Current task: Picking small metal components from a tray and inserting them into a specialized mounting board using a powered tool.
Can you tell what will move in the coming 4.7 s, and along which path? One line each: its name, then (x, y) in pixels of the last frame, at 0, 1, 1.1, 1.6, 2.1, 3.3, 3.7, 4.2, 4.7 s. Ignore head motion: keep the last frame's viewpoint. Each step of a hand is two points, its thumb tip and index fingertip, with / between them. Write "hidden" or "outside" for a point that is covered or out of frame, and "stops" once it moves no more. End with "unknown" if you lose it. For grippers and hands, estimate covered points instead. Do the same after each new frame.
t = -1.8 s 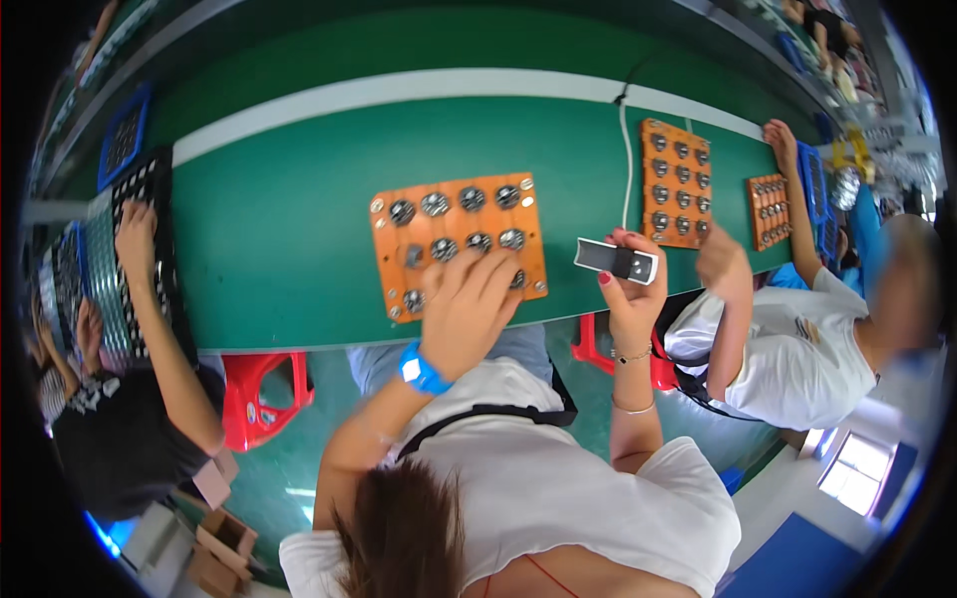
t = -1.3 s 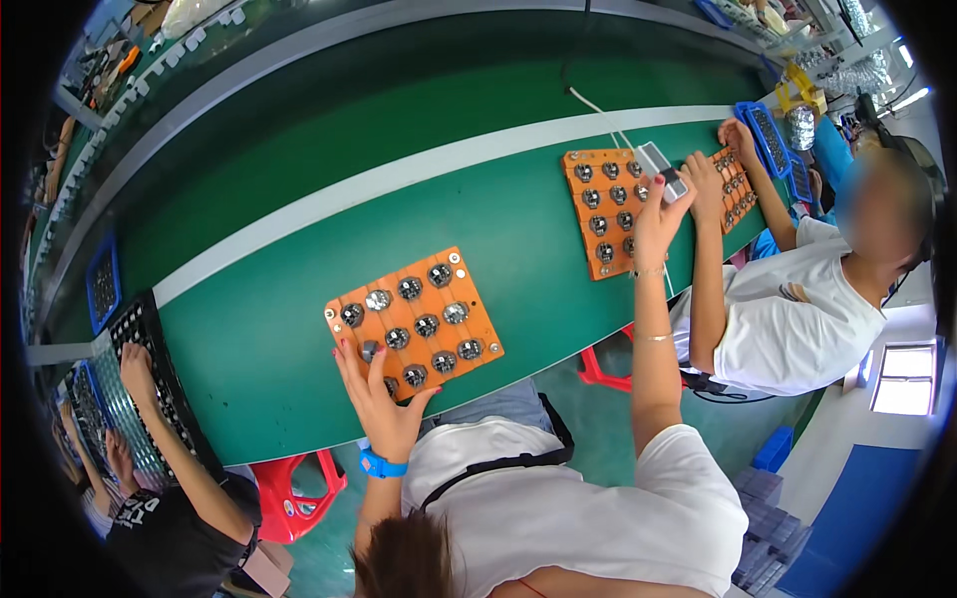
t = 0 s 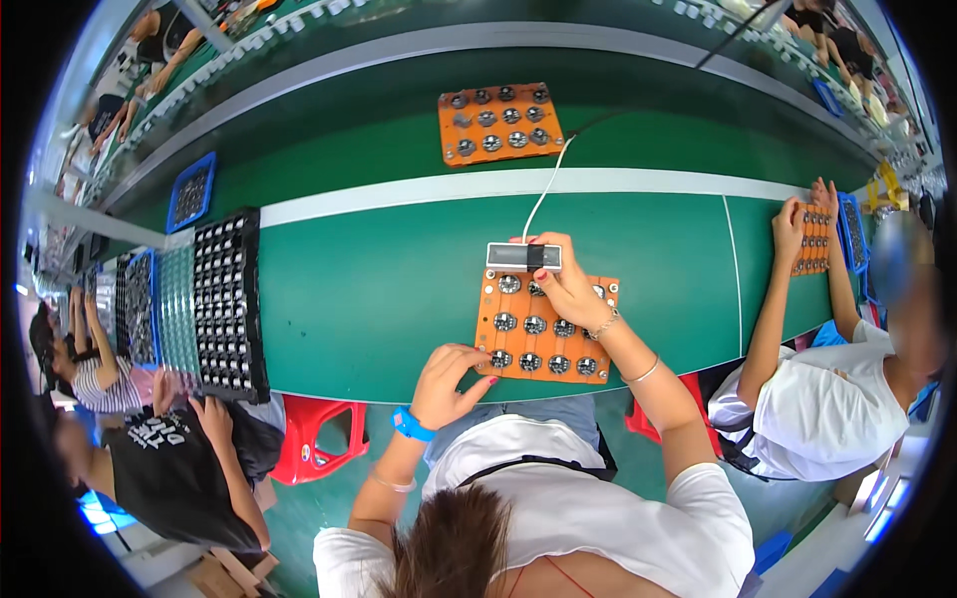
white and black corded tester: (525, 257) (551, 314) (583, 300) (573, 306) (594, 295) (624, 300) (654, 303) (622, 335) (625, 337)
small round metal component: (510, 284) (512, 313) (499, 307) hidden hidden (494, 296) stops
left hand: (490, 378)/(487, 358) (512, 329)/(508, 291) (509, 322)/(505, 283) (546, 316)/(548, 277) (543, 312)/(550, 272) (590, 307)/(604, 272) (584, 311)/(595, 274) (593, 347)/(595, 325) (565, 344)/(566, 320)
right hand: (534, 269)/(535, 240) (546, 329)/(554, 290) (566, 319)/(578, 277) (565, 320)/(570, 276) (590, 307)/(604, 264) (617, 311)/(636, 267) (653, 315)/(666, 279) (613, 348)/(623, 313) (617, 351)/(630, 314)

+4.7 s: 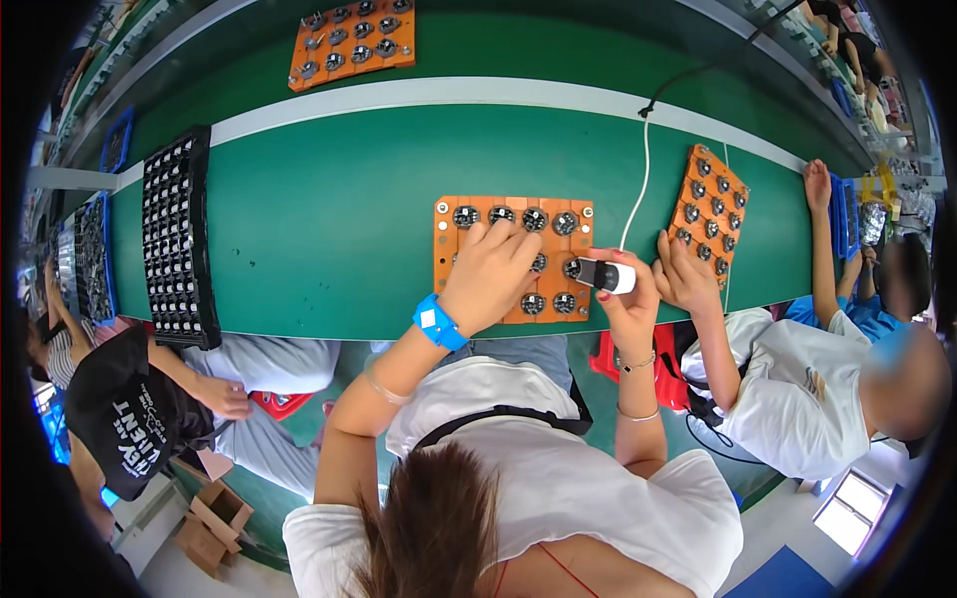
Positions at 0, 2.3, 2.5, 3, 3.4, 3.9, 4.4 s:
white and black corded tester: (606, 277) (526, 267) (527, 273) (536, 306) (523, 311) (584, 298) (587, 295)
left hand: (535, 279)/(539, 251) (486, 285)/(485, 247) (476, 285)/(472, 238) (469, 317)/(462, 296) (481, 324)/(474, 298) (527, 311)/(530, 291) (519, 308)/(524, 286)
right hand: (595, 291)/(612, 251) (532, 280)/(532, 237) (525, 290)/(531, 248) (530, 320)/(529, 285) (520, 321)/(517, 290) (577, 312)/(583, 281) (584, 311)/(595, 271)

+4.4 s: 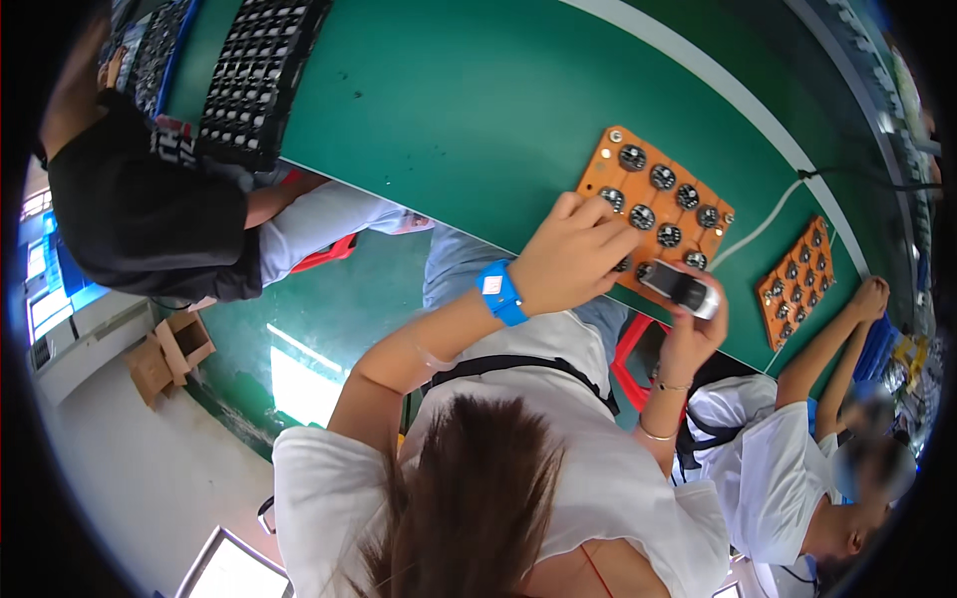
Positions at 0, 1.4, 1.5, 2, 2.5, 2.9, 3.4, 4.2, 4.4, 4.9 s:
white and black corded tester: (682, 290) (702, 312) (705, 315) (687, 311) (798, 308) (799, 286) (810, 331) (813, 279) (813, 243) (751, 169)
orange component board: (650, 214) (650, 214) (650, 214) (650, 214) (636, 217) (653, 128) outside outside stops
orange component board: (796, 281) (796, 281) (796, 281) (796, 281) (793, 270) (786, 261) (791, 277) (797, 238) (780, 226) (685, 227)
left hand: (616, 271)/(636, 250) (633, 271)/(662, 255) (641, 278)/(669, 262) (660, 293)/(680, 271) (596, 293)/(625, 235) (614, 192)/(613, 105) (681, 29)/outside (727, 189)/(770, 194) (654, 215)/(708, 212) (586, 193)/(607, 165)
right hand: (673, 304)/(698, 272) (689, 325)/(717, 296) (695, 330)/(724, 302) (674, 321)/(702, 293) (795, 317)/(804, 319) (795, 291)/(809, 300) (807, 340)/(814, 340) (814, 289)/(819, 284) (813, 255)/(819, 247) (754, 183)/(771, 170)

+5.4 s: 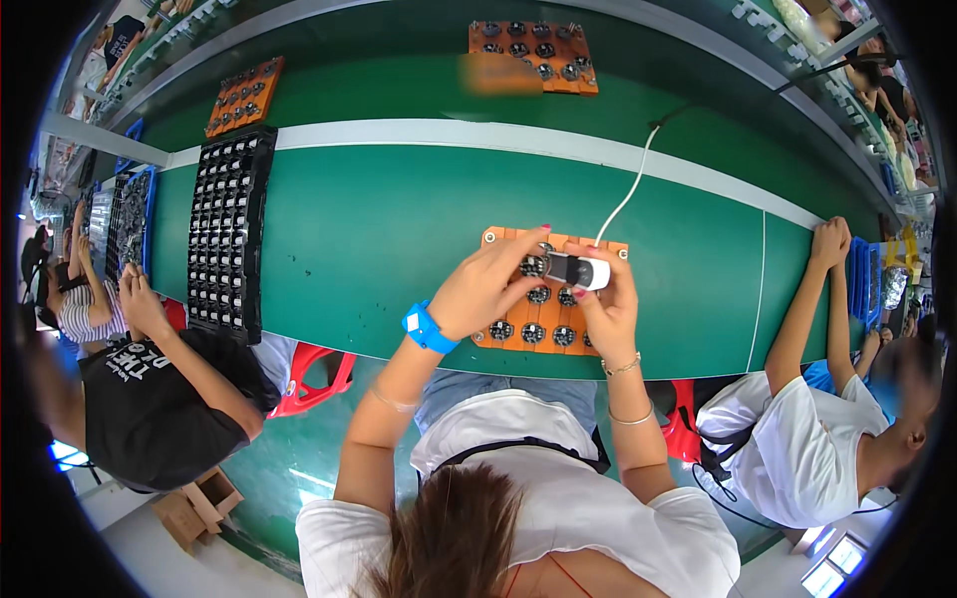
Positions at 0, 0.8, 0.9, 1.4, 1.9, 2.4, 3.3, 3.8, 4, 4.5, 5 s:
white and black corded tester: (577, 271) (609, 277) (601, 276) (633, 270) (620, 287) (662, 283) (628, 314) (607, 315) (629, 311) (597, 315) (635, 308)
small round metal component: (534, 265) hidden hidden hidden (502, 244) stops
small round metal component: (536, 249) (540, 260) (549, 264) (536, 257) hidden hidden (534, 251) stops
small round metal component: (473, 284) (473, 284) (473, 284) (473, 284) (473, 284) (473, 284) (473, 284) (473, 284) (473, 284) (473, 284) (450, 332)
left hand: (536, 281)/(543, 232) (535, 271)/(546, 237) (544, 279)/(552, 244) (542, 271)/(548, 233) (590, 298)/(606, 259) (593, 274)/(613, 245) (573, 315)/(588, 283) (574, 318)/(594, 280) (572, 313)/(591, 273) (560, 317)/(576, 279) (541, 318)/(557, 266)
right hand: (569, 287)/(584, 251) (600, 289)/(616, 255) (591, 290)/(607, 255) (622, 283)/(640, 251) (606, 298)/(628, 259) (656, 294)/(678, 258) (617, 325)/(640, 292) (593, 327)/(613, 294) (626, 322)/(643, 292) (584, 328)/(603, 295) (629, 320)/(649, 290)

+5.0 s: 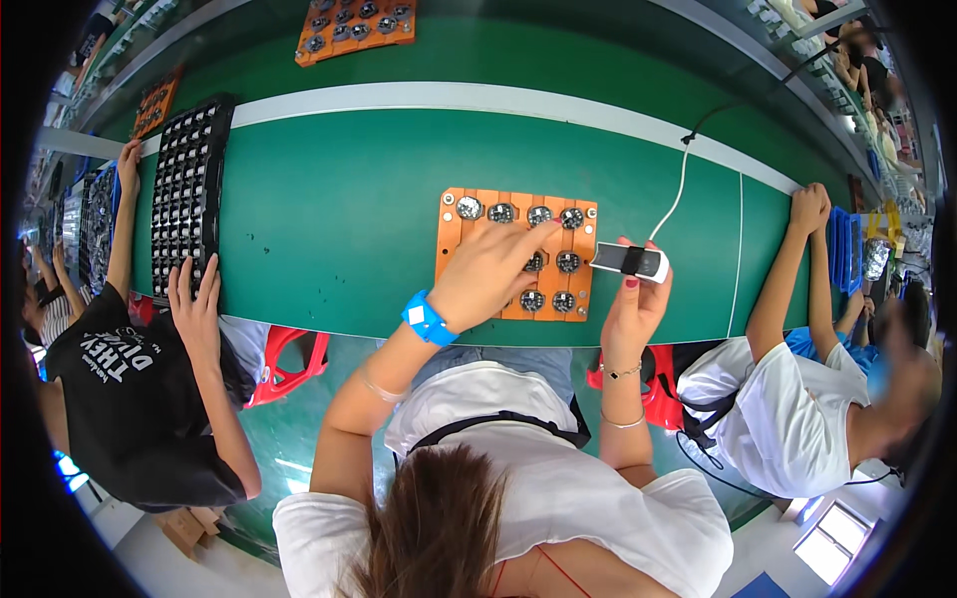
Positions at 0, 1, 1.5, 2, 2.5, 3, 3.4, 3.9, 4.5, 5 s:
white and black corded tester: (630, 262) (492, 389) (452, 379) (466, 394) (437, 404) (456, 396) (450, 394) (475, 396) (479, 385) (488, 381)
small round metal component: (444, 293) (413, 383) (401, 405) (348, 399) stops
small round metal component: (465, 319) (465, 319) (456, 323) (445, 327) (461, 341) hidden hidden hidden hidden hidden
small round metal component: (500, 313) (500, 313) (500, 313) (500, 313) (482, 327) (413, 382) (418, 386) hidden hidden hidden
left hand: (534, 277)/(551, 222) (426, 369)/(427, 341) (425, 382)/(417, 352) (406, 388)/(398, 370) (415, 407)/(401, 388) (417, 392)/(413, 375) (418, 396)/(414, 378) (438, 391)/(440, 377) (440, 380)/(438, 377) (448, 383)/(445, 371)
right hand: (625, 273)/(641, 244) (483, 399)/(498, 370) (452, 390)/(454, 365) (463, 401)/(469, 376) (436, 410)/(433, 389) (452, 406)/(453, 381) (450, 404)/(455, 377) (473, 404)/(476, 381) (474, 394)/(478, 371) (488, 393)/(501, 362)

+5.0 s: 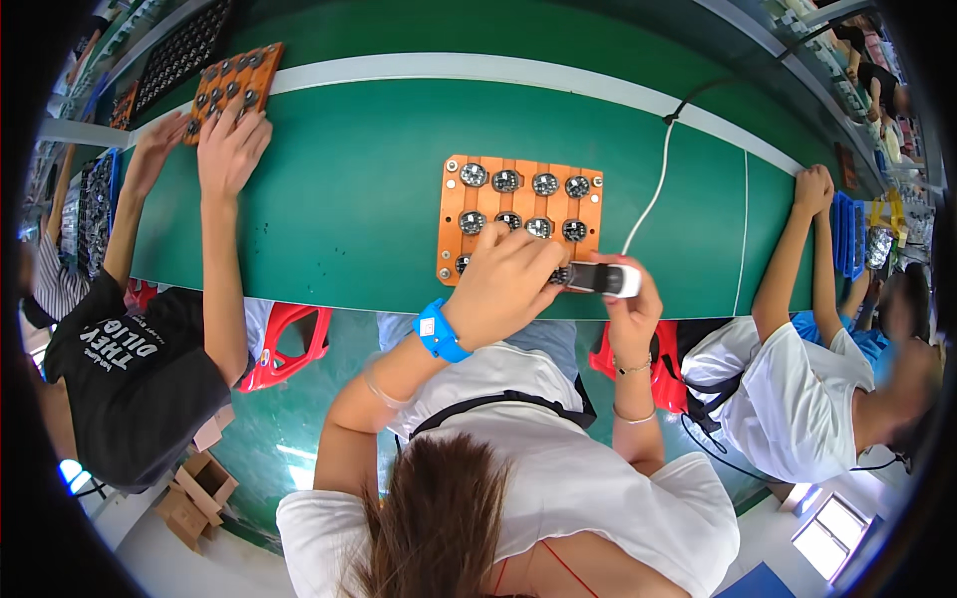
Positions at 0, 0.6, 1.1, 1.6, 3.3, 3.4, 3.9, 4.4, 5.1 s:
white and black corded tester: (604, 280) (612, 285) (696, 280) (670, 283) (653, 234) (655, 233) (666, 232) (667, 240) hidden
orange component board: (519, 223) (519, 223) (535, 219) (553, 160) outside outside outside outside hidden
left hand: (553, 286)/(555, 264) (589, 290)/(595, 265) (574, 310)/(582, 270) (569, 235)/(542, 162) unknown
right hand: (607, 294)/(617, 255) (607, 297)/(616, 264) (695, 292)/(714, 274) (651, 293)/(685, 269) (660, 252)/(681, 232) (661, 253)/(681, 233) (657, 241)/(676, 222) (660, 245)/(677, 225) (662, 250)/(675, 231)

